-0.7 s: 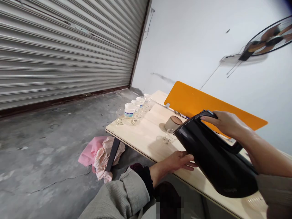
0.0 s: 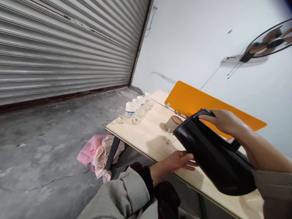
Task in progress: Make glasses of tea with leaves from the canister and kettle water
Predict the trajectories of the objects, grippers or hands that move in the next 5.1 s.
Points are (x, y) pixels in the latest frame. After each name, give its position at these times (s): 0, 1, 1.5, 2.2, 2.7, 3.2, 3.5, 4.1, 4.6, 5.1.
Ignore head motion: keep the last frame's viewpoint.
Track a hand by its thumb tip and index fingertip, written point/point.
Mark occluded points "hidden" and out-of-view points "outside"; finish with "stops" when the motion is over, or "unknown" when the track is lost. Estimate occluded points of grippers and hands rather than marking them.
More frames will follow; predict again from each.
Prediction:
black electric kettle: (212, 155) (215, 156) (208, 141) (203, 128) stops
left hand: (195, 156)/(200, 157) (196, 156)/(198, 155) (199, 161)/(196, 149) (197, 161)/(196, 155) (174, 138)/(174, 136) (165, 143)/(166, 132) (164, 142)/(166, 133) (160, 140)/(161, 134) (162, 142)/(161, 135) (162, 142)/(161, 135)
right hand: (198, 115)/(210, 120) (208, 116)/(221, 125) unknown

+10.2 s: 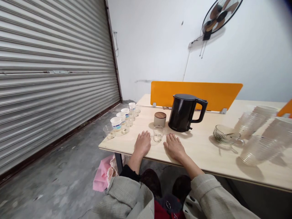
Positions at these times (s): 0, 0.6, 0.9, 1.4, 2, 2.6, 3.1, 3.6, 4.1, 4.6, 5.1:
long gold spoon: (229, 134) (229, 134) (229, 134) (229, 135) (229, 124) (170, 128) (162, 130) (161, 131) (169, 128) (218, 120) (225, 134)
left hand: (149, 138)/(150, 133) (149, 139)/(150, 134) (149, 139)/(150, 134) (149, 139)/(150, 134) (149, 139)/(150, 134) (152, 140)/(151, 131) (161, 137)/(154, 124) (160, 138)/(155, 125) (161, 138)/(155, 125) (151, 132)/(147, 127) (151, 134)/(149, 129)
right hand: (165, 142)/(168, 136) (165, 143)/(167, 136) (178, 137)/(180, 130) (232, 134)/(234, 135) (250, 126)/(244, 127) (178, 125)/(177, 126) (165, 127)/(163, 132) (165, 127)/(163, 131) (178, 126)/(176, 128) (232, 125)/(227, 121) (225, 128)/(227, 131)

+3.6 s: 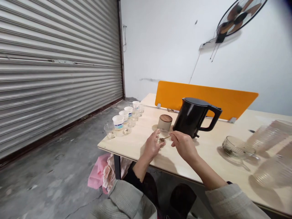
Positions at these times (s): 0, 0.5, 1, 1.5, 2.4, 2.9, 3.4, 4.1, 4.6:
long gold spoon: (168, 137) (178, 136) (236, 134) (239, 149) (245, 150) stops
left hand: (164, 144)/(160, 129) (165, 145)/(159, 129) (155, 136)/(151, 130) (155, 138)/(153, 132) (155, 145)/(155, 137) (155, 145)/(156, 138) unknown
right hand: (173, 134)/(169, 138) (189, 135)/(185, 136) (255, 143)/(247, 137) (240, 142)/(241, 145) (167, 150)/(171, 141) unknown

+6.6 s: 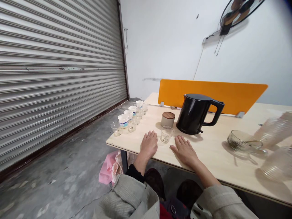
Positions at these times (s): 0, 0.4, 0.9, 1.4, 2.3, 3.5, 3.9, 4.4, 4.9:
clear plastic cup: (166, 134) (166, 134) (166, 134) (166, 135) (134, 134) (125, 132) stops
right hand: (171, 146)/(176, 138) (172, 145)/(175, 138) (173, 146)/(176, 139) (170, 141)/(175, 133) (134, 135)/(139, 130) (125, 134)/(130, 131) (130, 135)/(134, 129) (197, 155)/(197, 151) outside

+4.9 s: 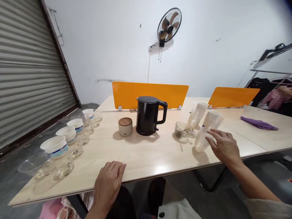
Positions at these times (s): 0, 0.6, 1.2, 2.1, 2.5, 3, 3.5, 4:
clear plastic cup: hidden (205, 137) (174, 133) (124, 143) stops
beige tea canister: (125, 128) (125, 128) (125, 128) (125, 128) (123, 127) (124, 126) (136, 141) (127, 162)
round wooden lid: (125, 122) (125, 122) (125, 122) (125, 122) (122, 119) (124, 118) (139, 132) (126, 156)
left hand: (125, 166)/(124, 169) (126, 164)/(125, 162) (124, 162)/(124, 162) (123, 162)/(123, 163) (123, 161)/(124, 162) (123, 161)/(124, 160) (120, 165)/(117, 156) (133, 168)/(122, 149)
right hand: (208, 136)/(207, 132) (207, 134)/(207, 136) (177, 136)/(176, 136) (127, 137)/(127, 130) (119, 121)/(123, 114) (119, 121)/(124, 114) (131, 138)/(134, 122) (117, 166)/(123, 145)

